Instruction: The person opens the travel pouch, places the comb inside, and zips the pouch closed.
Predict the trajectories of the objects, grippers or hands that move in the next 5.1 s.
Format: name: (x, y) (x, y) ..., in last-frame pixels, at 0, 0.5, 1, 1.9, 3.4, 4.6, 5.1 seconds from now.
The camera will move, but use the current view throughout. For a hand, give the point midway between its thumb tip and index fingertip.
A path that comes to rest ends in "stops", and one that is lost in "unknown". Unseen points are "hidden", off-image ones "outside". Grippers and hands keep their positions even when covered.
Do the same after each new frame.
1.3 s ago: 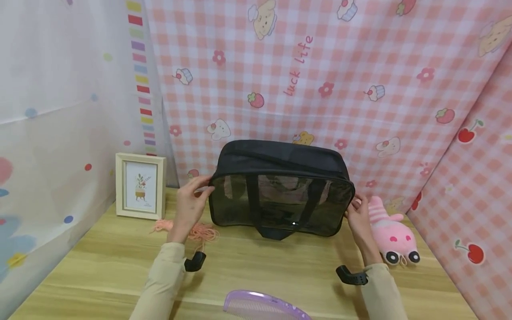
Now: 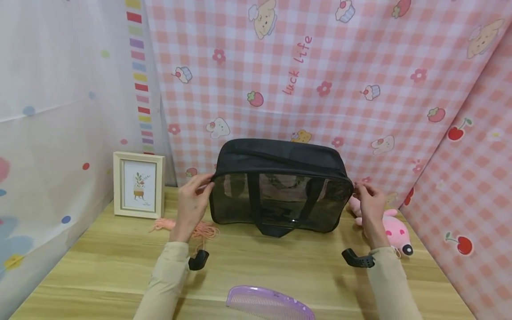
right hand: (350, 181) (350, 173) (345, 166) (337, 157) (330, 156) (317, 150) (312, 148)

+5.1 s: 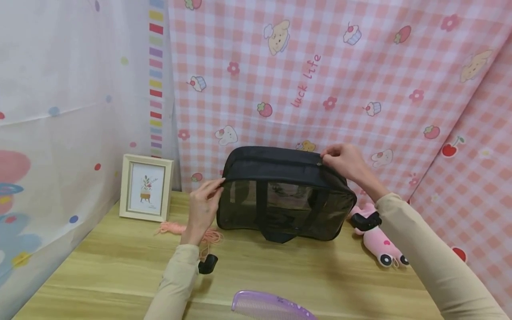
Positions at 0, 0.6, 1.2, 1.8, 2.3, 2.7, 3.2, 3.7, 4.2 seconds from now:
right hand: (319, 157) (308, 154) (301, 153) (288, 153) (275, 155) (265, 154) (259, 151) (251, 150) (243, 150)

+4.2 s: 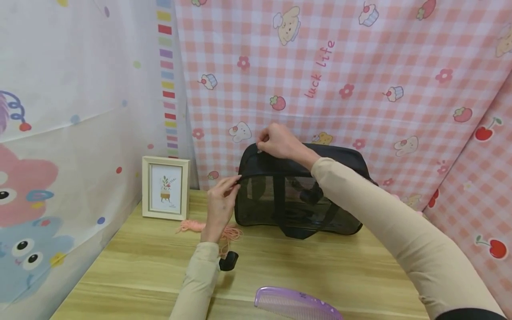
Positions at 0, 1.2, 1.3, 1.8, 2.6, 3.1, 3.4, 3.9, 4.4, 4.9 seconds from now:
purple plastic comb: (298, 303) (298, 303) (298, 303) (298, 303) (298, 303) (295, 303) (296, 305) (293, 302) (293, 299) (291, 290)
right hand: (256, 146) (272, 176) (275, 184) (289, 238) (302, 288) (312, 301) (315, 305) (318, 301) (313, 287) (313, 277)

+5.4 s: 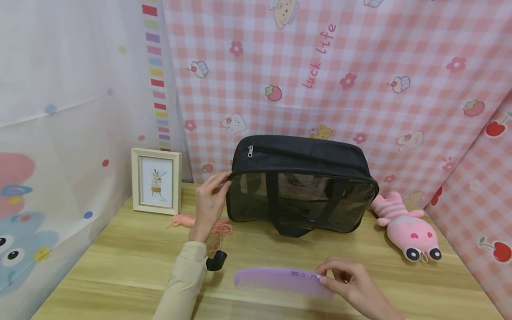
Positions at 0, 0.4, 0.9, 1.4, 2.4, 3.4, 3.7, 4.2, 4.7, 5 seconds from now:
purple plastic comb: (285, 281) (299, 254) (310, 232) (328, 200) (348, 160) (350, 164) (351, 164) (348, 162) (340, 161) (336, 160)
right hand: (314, 270) (330, 254) (343, 236) (364, 210) (378, 170) (374, 164) (375, 162) (368, 155) (355, 148) (350, 145)

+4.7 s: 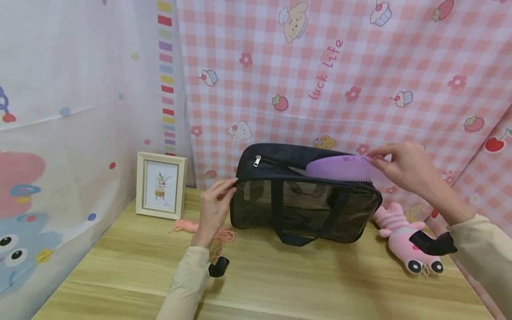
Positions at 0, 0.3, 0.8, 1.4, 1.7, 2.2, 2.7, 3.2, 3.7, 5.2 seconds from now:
purple plastic comb: (346, 170) (343, 169) (337, 170) (332, 172) (330, 173) (328, 178) (332, 183) hidden hidden hidden
right hand: (360, 158) (355, 154) (348, 152) (337, 154) (330, 153) (325, 159) (329, 164) (333, 164) (306, 161) (256, 166)

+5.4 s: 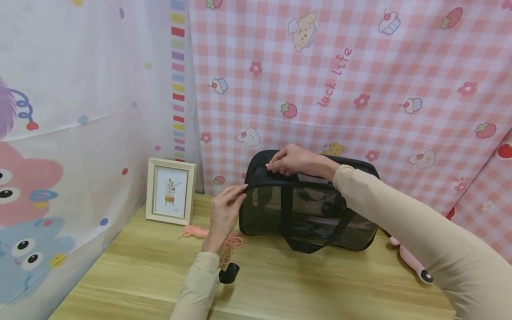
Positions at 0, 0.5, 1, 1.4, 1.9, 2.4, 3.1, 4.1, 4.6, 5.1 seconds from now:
right hand: (268, 167) (276, 161) (287, 159) (295, 160) (315, 161) (332, 161) (351, 165) (382, 181) (388, 188) (390, 202)

